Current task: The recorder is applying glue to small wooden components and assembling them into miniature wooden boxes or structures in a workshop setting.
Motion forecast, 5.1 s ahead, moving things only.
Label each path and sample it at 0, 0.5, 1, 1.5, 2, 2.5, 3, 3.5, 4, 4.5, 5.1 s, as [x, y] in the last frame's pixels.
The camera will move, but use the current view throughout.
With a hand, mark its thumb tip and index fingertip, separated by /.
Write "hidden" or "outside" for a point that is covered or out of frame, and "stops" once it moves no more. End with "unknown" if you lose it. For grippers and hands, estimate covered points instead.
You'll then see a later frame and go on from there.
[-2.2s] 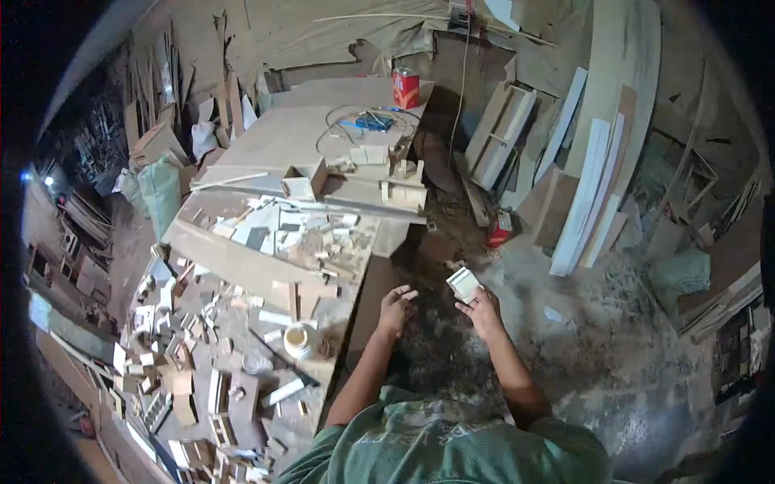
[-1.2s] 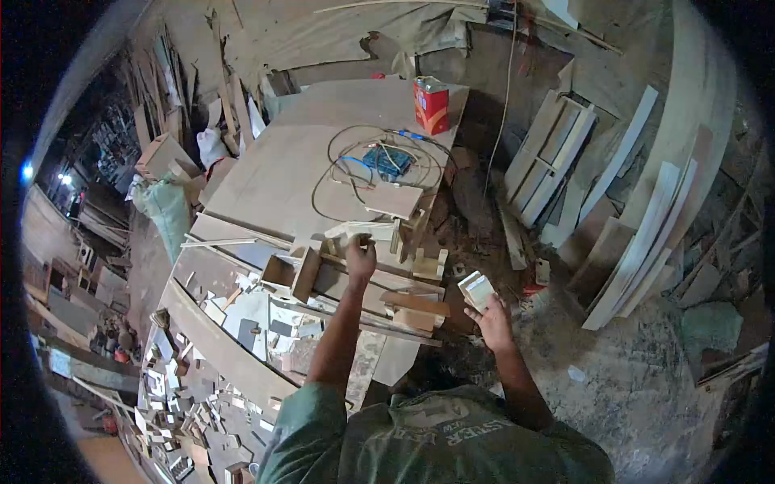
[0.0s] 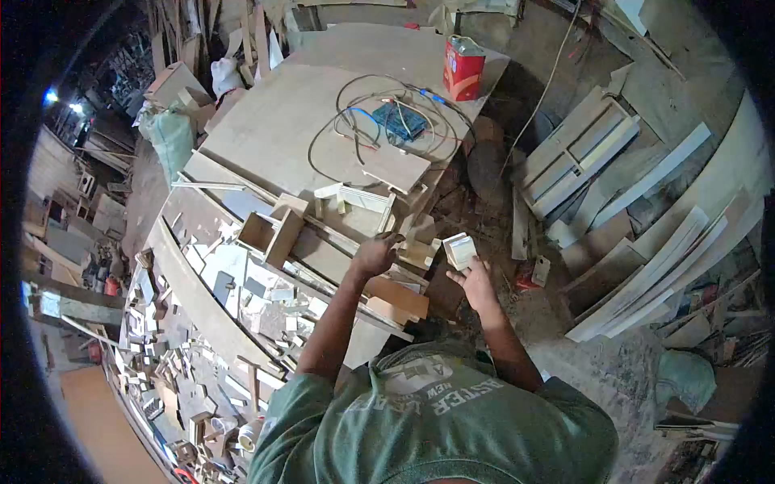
small wooden miniature with white edges: [460, 252] [462, 261] [465, 254] [373, 277] [329, 305] [430, 274] [470, 262] [467, 257] [460, 263] [441, 270] [440, 272]
pale wooden miniature with side panels: [418, 252] [419, 252] [381, 233] [302, 307] [261, 322] [354, 263] [429, 236] [424, 238] stops
left hand: [395, 252]/[401, 237] [402, 252]/[405, 245] [353, 246]/[361, 236] [295, 319]/[302, 326] [261, 334]/[263, 329] [348, 283]/[331, 265] [421, 252]/[419, 232] [409, 245]/[405, 242] [374, 261]/[368, 248] [356, 288]/[366, 269] [362, 276]/[366, 271]
right hand: [473, 260]/[467, 253] [476, 269]/[470, 261] [482, 262]/[467, 253] [398, 275]/[372, 270] [349, 303]/[330, 295] [453, 282]/[426, 268] [486, 267]/[464, 254] [485, 262]/[466, 252] [476, 265]/[457, 257] [459, 269]/[441, 267] [454, 274]/[441, 269]

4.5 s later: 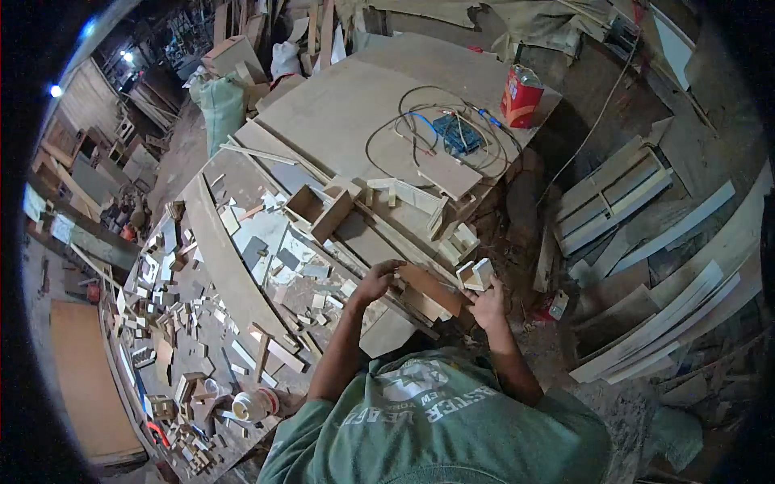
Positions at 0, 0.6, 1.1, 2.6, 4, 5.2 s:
small wooden miniature with white edges: [476, 276] [475, 278] [478, 277] [445, 292] [409, 289] [311, 380]
thin orange-brown plywood sheet: [429, 289] [433, 286] [435, 274] [422, 290] [432, 291] [432, 291]
left hand: [392, 277]/[405, 261] [400, 268]/[404, 264] [400, 272]/[406, 264] [403, 275]/[396, 278] [346, 304]/[342, 299] [317, 414]/[318, 412]
right hand: [494, 277]/[476, 274] [489, 281]/[476, 276] [494, 281]/[483, 274] [463, 296]/[445, 285] [430, 285]/[409, 279] [324, 378]/[312, 370]

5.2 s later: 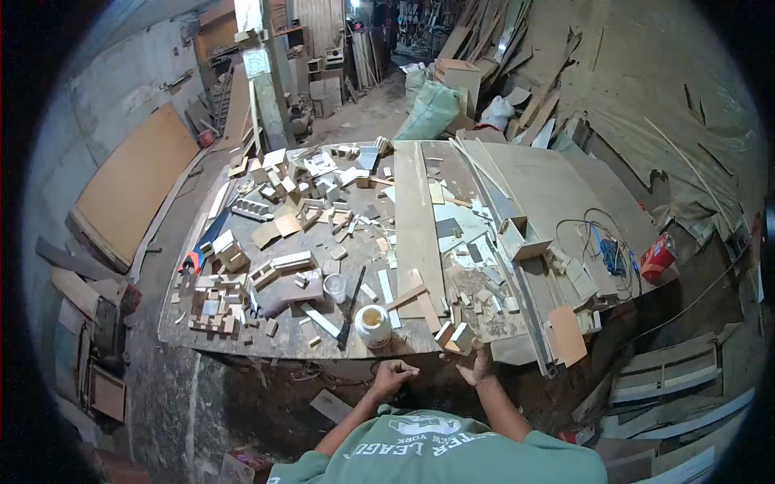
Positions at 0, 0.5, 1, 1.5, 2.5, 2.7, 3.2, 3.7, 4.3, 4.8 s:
small wooden miniature with white edges: [455, 338] [414, 412] [315, 433] [218, 431] [199, 325] [201, 315] [222, 325] [214, 346] [218, 339] [225, 336]
left hand: [413, 373]/[414, 373] [358, 432]/[359, 428] [289, 473]/[289, 481] [209, 465]/[208, 459] [185, 354]/[187, 346] [185, 336]/[186, 328] [182, 281]/[185, 277] [205, 280]/[199, 261] [204, 280]/[190, 257] [201, 266]/[200, 269]
right hand: [477, 340]/[458, 332] [436, 412]/[417, 403] [327, 431]/[317, 427] [224, 430]/[223, 424] [202, 320]/[203, 318] [204, 313]/[207, 308] [221, 328]/[230, 322] [211, 350]/[224, 343] [215, 343]/[229, 336] [222, 342]/[236, 334]

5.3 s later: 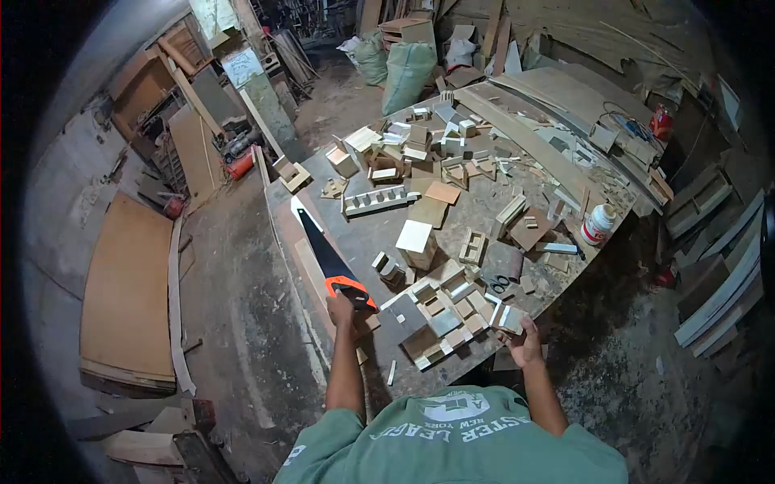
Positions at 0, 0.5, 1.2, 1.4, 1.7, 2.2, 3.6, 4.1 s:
small wooden miniature with white edges: [507, 318] [507, 322] [506, 310] [512, 306] [516, 303] [509, 306] [555, 286] [569, 283]
left hand: [336, 291]/[333, 300] [333, 292]/[331, 299] [338, 295]/[326, 296] [345, 281]/[332, 279] [350, 283]/[338, 278] [334, 304]/[326, 301] [483, 254]/[477, 245] [496, 233]/[489, 218]
right hand: [524, 319]/[512, 309] [523, 323]/[513, 312] [522, 311]/[513, 301] [527, 306]/[519, 295] [533, 304]/[522, 293] [526, 310]/[515, 299] [571, 287]/[556, 282] [585, 283]/[569, 278]

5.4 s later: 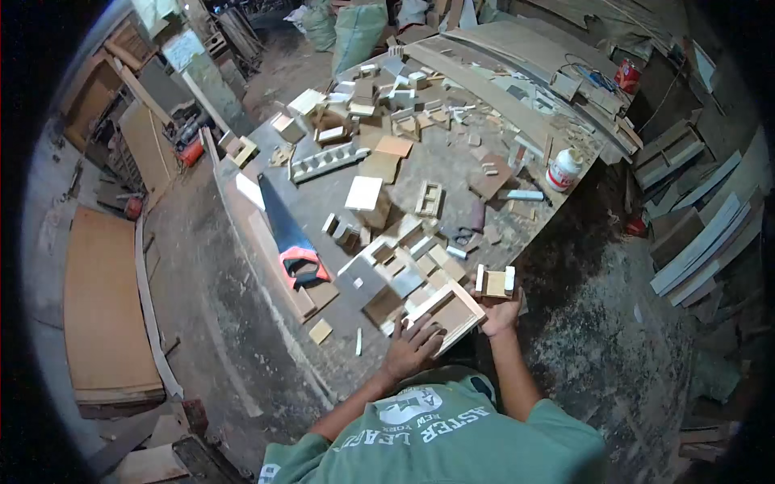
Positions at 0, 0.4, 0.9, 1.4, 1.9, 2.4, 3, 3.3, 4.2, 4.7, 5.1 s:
small wooden miniature with white edges: [494, 283] [445, 330] [421, 357] [423, 364] [384, 363] [361, 380] [338, 396] [343, 389] [349, 388] [387, 370] [408, 365]
shallow rectangular wooden tray: [444, 317] [375, 363] [347, 374] [346, 377] [341, 376] [334, 384] [316, 404] [312, 408] [305, 407] [314, 392] [321, 370]
left hand: [432, 345]/[439, 334] [368, 370]/[365, 361] [342, 381]/[339, 373] [346, 390]/[345, 387] [350, 399]/[341, 371] [348, 398]/[332, 353] [336, 415]/[322, 364] [338, 417]/[314, 365] [334, 414]/[308, 365] [331, 402]/[318, 365] [340, 384]/[324, 347]
right hand: [518, 280]/[488, 270] [469, 333]/[447, 318] [441, 361]/[427, 341] [440, 366]/[429, 344] [398, 369]/[393, 346] [364, 399]/[374, 359] [340, 417]/[343, 367] [354, 417]/[353, 360] [360, 415]/[359, 362] [406, 377]/[394, 359] [426, 374]/[411, 353]

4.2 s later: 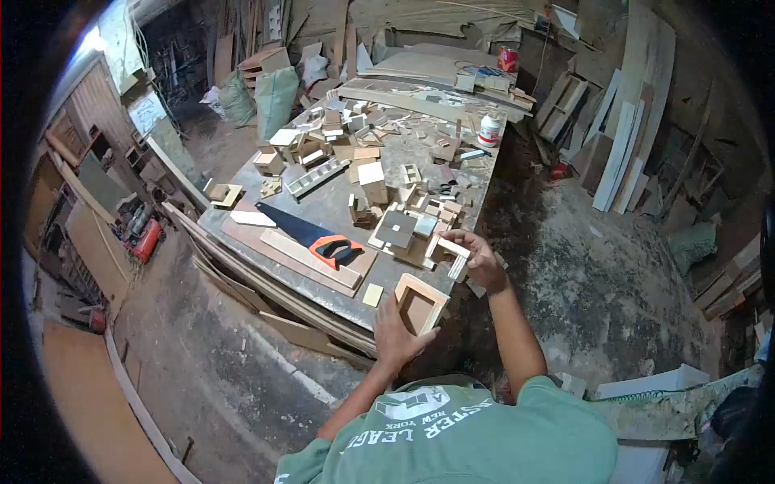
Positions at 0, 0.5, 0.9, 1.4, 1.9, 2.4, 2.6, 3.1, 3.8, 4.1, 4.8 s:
small wooden miniature with white edges: [448, 257] [448, 286] [462, 272] [441, 250] [435, 291] [435, 271] [438, 267] [443, 258] [440, 260] [436, 256] [399, 234]
shallow rectangular wooden tray: [419, 306] [402, 329] [397, 308] [407, 303] [408, 315] [412, 300] [411, 287] [403, 282] [394, 275] [388, 279] [375, 276]
left hand: [433, 332]/[392, 292] [413, 353]/[386, 321] [411, 334]/[381, 309] [409, 332]/[388, 297] [408, 334]/[409, 301] [409, 320]/[408, 287] [414, 319]/[399, 284] [413, 308]/[381, 285] [406, 304]/[376, 276] [393, 293]/[366, 267] [320, 260]/[307, 241]
right hand: [471, 262]/[444, 236] [466, 278]/[448, 276] [480, 265]/[458, 265] [456, 242]/[438, 240] [453, 282]/[435, 278] [454, 263]/[435, 260] [457, 260]/[437, 256] [462, 250]/[442, 248] [459, 252]/[439, 249] [458, 252]/[437, 246] [411, 239]/[406, 227]

